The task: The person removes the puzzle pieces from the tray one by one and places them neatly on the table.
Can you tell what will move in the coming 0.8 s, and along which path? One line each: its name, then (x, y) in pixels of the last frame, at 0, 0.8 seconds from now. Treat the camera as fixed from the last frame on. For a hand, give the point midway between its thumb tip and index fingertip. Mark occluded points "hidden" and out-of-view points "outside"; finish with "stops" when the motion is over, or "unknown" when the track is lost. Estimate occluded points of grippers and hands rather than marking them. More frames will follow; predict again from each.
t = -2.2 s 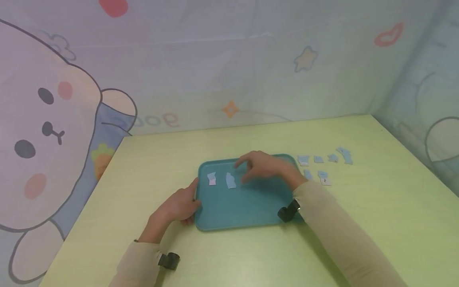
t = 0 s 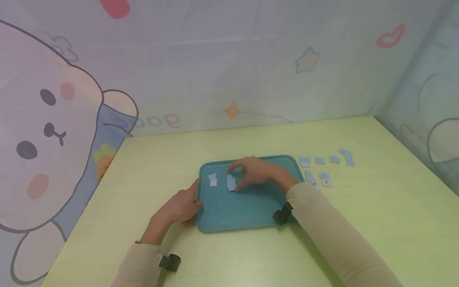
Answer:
elongated light blue puzzle piece: (231, 183) (240, 178)

